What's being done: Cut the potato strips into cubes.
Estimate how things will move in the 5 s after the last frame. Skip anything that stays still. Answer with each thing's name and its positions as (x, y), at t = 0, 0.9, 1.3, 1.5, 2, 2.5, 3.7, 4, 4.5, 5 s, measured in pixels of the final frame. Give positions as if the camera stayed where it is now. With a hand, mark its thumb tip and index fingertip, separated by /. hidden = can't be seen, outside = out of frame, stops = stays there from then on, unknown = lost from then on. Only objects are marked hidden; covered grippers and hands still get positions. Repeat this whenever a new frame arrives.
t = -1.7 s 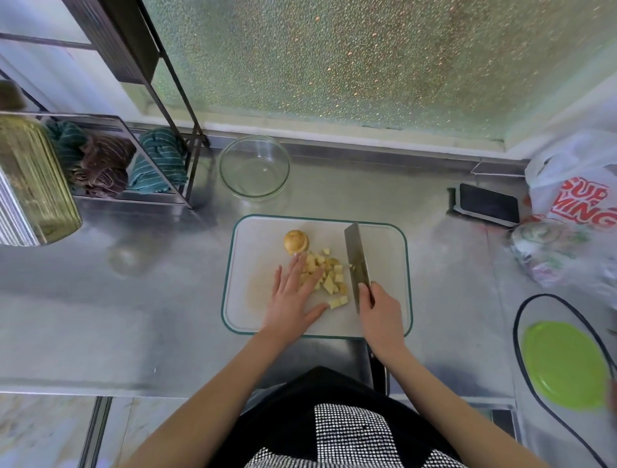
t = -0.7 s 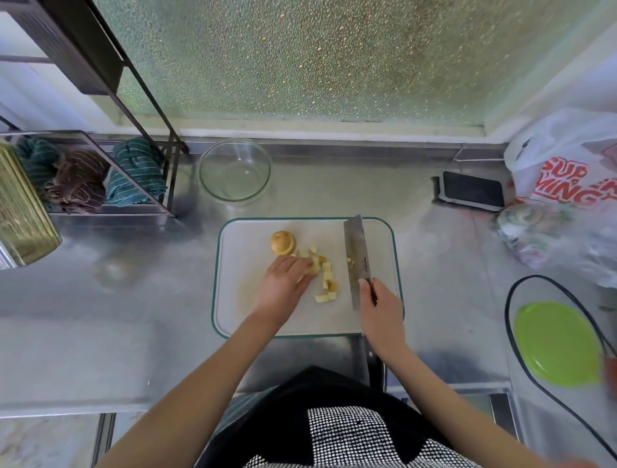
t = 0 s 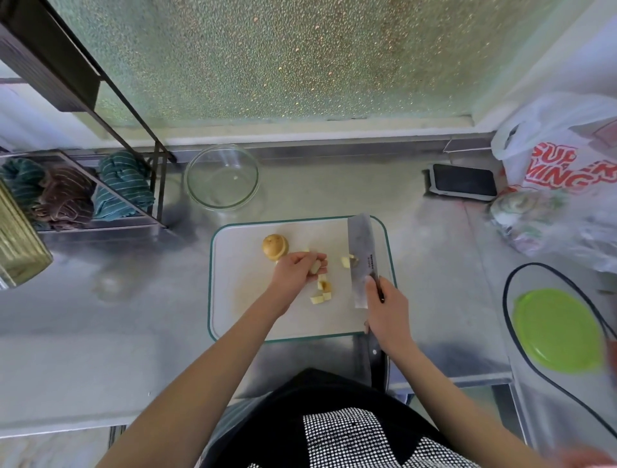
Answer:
cleaver with black handle: (363, 263) (354, 246) (353, 245) (375, 247) (387, 249) (366, 244) (391, 234) (392, 234) (387, 237) (374, 259)
pile of diced potato: (320, 277) (310, 274) (306, 274) (306, 274) (306, 274) (339, 252) (359, 230) (360, 235) (344, 262) (344, 262)
yellow potato half with skin: (275, 246) (275, 246) (275, 246) (275, 246) (275, 246) (275, 246) (275, 246) (275, 246) (301, 229) (290, 259)
left hand: (311, 256)/(324, 258) (286, 272)/(297, 267) (307, 308)/(276, 255) (318, 305)/(282, 254) (343, 284)/(316, 237) (345, 279)/(323, 238) (367, 229)/(348, 211) (350, 237)/(349, 212) (306, 237)/(299, 216) (292, 267)/(291, 243)
right hand: (367, 278)/(371, 302) (359, 260)/(359, 282) (358, 259)/(360, 282) (379, 262)/(381, 285) (392, 266)/(394, 288) (377, 250)/(382, 234) (397, 244)/(385, 252) (398, 246)/(390, 256) (393, 245)/(381, 258) (381, 269)/(369, 275)

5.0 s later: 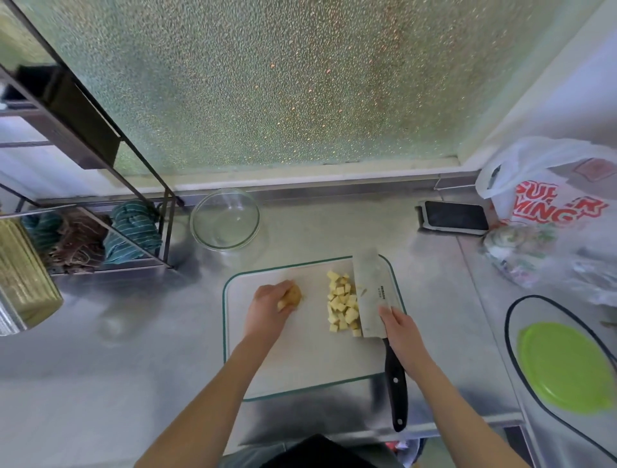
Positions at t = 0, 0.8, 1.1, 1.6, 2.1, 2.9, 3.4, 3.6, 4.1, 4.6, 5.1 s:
cleaver with black handle: (372, 295) (295, 310) (283, 309) (280, 319) (278, 318) (281, 315) (308, 302) (294, 301) (278, 310) (278, 318) (303, 310)
yellow potato half with skin: (289, 296) (278, 331) (281, 331) (282, 326) (283, 324) (284, 324) (282, 328) (277, 329) stops
left hand: (292, 305)/(291, 280) (281, 337)/(276, 320) (285, 348)/(280, 335) (287, 336)/(285, 332) (285, 334)/(286, 327) (287, 327)/(283, 327) (282, 331)/(282, 328) (272, 341)/(269, 333) (280, 331)/(279, 328) stops
right hand: (379, 305)/(368, 311) (308, 331)/(313, 352) (296, 335)/(303, 346) (297, 345)/(302, 358) (298, 344)/(302, 355) (295, 339)/(301, 349) (318, 328)/(323, 338) (304, 328)/(309, 340) (290, 336)/(298, 348) (287, 339)/(297, 352) (314, 333)/(319, 346)

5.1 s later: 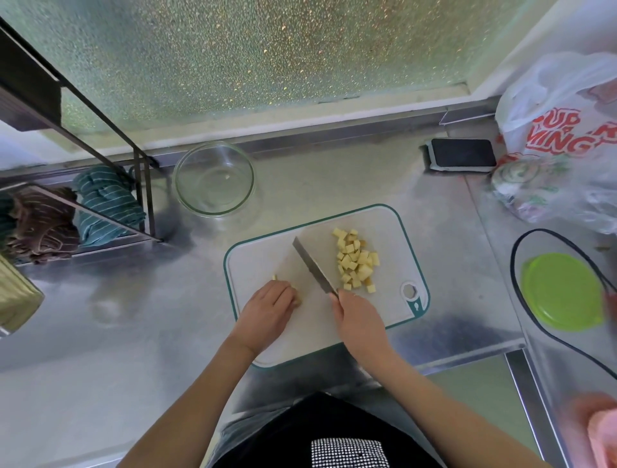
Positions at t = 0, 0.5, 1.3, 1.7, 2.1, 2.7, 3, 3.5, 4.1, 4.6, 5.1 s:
cleaver with black handle: (315, 270) (289, 279) (287, 283) (290, 288) (290, 289) (294, 281) (287, 283) (286, 286) (287, 291) (294, 289) (301, 292)
yellow potato half with skin: (293, 296) (290, 299) (289, 298) (290, 293) (290, 293) (288, 298) (285, 298) (286, 299) (285, 296) (279, 287) (289, 293)
left hand: (295, 297)/(291, 296) (291, 306)/(285, 302) (286, 306)/(283, 304) (293, 306)/(286, 305) (293, 306)/(285, 305) (283, 305)/(276, 313) (280, 313)/(275, 313) (273, 330)/(277, 314) (284, 310)/(279, 309) (297, 279)/(270, 266) (309, 282)/(307, 250)
right hand: (330, 293)/(335, 304) (306, 305)/(314, 317) (303, 307)/(309, 315) (303, 310)/(312, 323) (305, 313)/(313, 320) (310, 308)/(317, 323) (304, 310)/(311, 322) (301, 314)/(308, 323) (302, 316)/(309, 329) (308, 299)/(315, 321) (312, 300)/(308, 317)

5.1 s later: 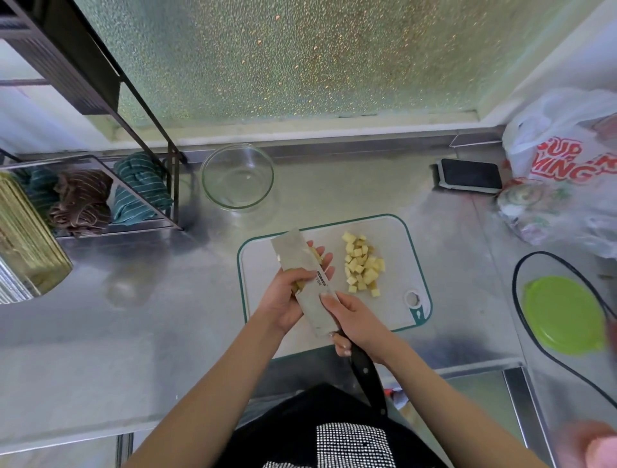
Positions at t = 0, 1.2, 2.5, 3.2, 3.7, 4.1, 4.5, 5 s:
cleaver with black handle: (310, 285) (355, 270) (321, 293) (341, 290) (335, 294) (336, 294) (345, 300) (319, 289)
yellow potato half with skin: (299, 285) (298, 300) (294, 288) (293, 301) (292, 305) (298, 304) (303, 301) (305, 300)
left hand: (319, 276)/(318, 246) (314, 306)/(300, 275) (297, 297)/(293, 276) (287, 293)/(294, 270) (287, 327)/(282, 301) (301, 322)/(295, 293) (307, 317)/(302, 282) (308, 315)/(303, 278)
right hand: (320, 293)/(314, 309) (361, 278)/(353, 292) (332, 303)/(335, 322) (347, 300)/(352, 323) (341, 305)/(348, 326) (344, 304)/(350, 326) (352, 312)/(357, 334) (323, 311)/(323, 328)

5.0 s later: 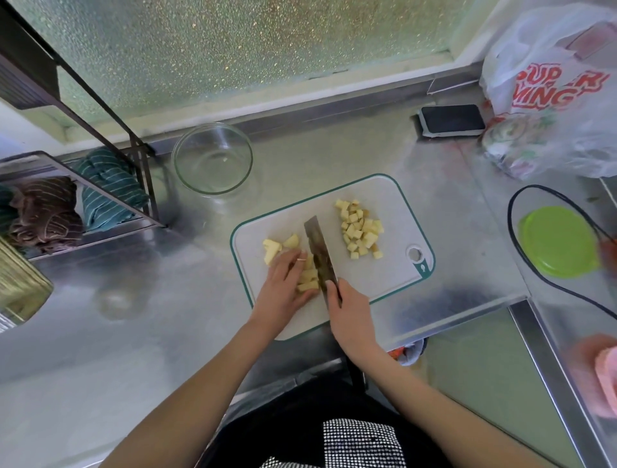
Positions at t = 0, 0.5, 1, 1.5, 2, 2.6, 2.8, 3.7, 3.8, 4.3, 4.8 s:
cleaver with black handle: (322, 261) (333, 249) (322, 256) (326, 261) (338, 259) (353, 256) (339, 258) (343, 260) (349, 261) (353, 260) (339, 260)
yellow potato half with skin: (308, 275) (312, 274) (313, 274) (314, 278) (313, 283) (316, 281) (316, 281) (315, 285) (316, 285) (329, 280) (332, 280)
left hand: (314, 290)/(303, 253) (317, 287)/(306, 254) (313, 290)/(310, 255) (320, 286)/(312, 269) (322, 284)/(317, 260) (309, 277)/(296, 248) (312, 275)/(292, 247) (320, 292)/(315, 265) (318, 291)/(315, 269) (331, 292)/(323, 269) (329, 284)/(327, 280)
right hand: (330, 282)/(333, 299) (339, 270)/(340, 290) (332, 275)/(335, 297) (337, 274)/(339, 300) (348, 269)/(349, 294) (360, 270)/(359, 294) (346, 278)/(349, 300) (349, 282)/(350, 304) (355, 283)/(356, 306) (360, 284)/(358, 305) (346, 286)/(346, 302)

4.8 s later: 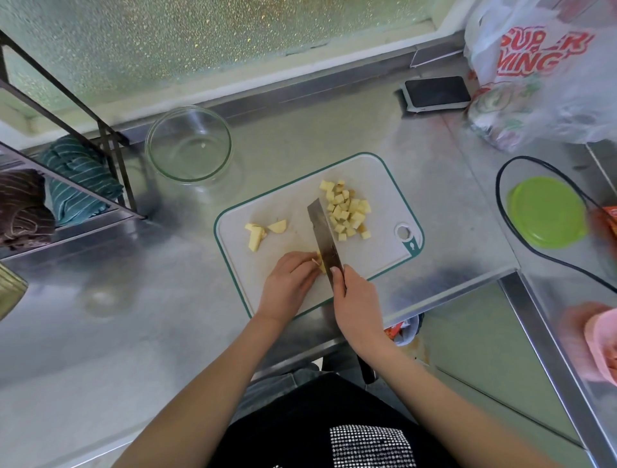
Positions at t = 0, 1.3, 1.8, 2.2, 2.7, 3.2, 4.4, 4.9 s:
cleaver with black handle: (326, 242) (335, 236) (348, 238) (342, 241) (322, 242) (316, 243) (309, 245) (304, 253)
yellow potato half with skin: (320, 263) (316, 265) (314, 265) (313, 265) (313, 266) (312, 266) (307, 266) (307, 269)
left hand: (317, 268)/(315, 264) (301, 272)/(301, 267) (328, 273)/(318, 274) (318, 281)/(307, 257) (309, 276)/(304, 265) (310, 277)/(302, 269) (304, 278)/(296, 273) (300, 277)/(295, 276)
right hand: (334, 268)/(335, 284) (346, 261)/(348, 280) (357, 262)/(356, 280) (351, 263)/(351, 281) (331, 267)/(333, 285) (327, 270)/(329, 284) (321, 271)/(325, 288) (316, 275)/(322, 289)

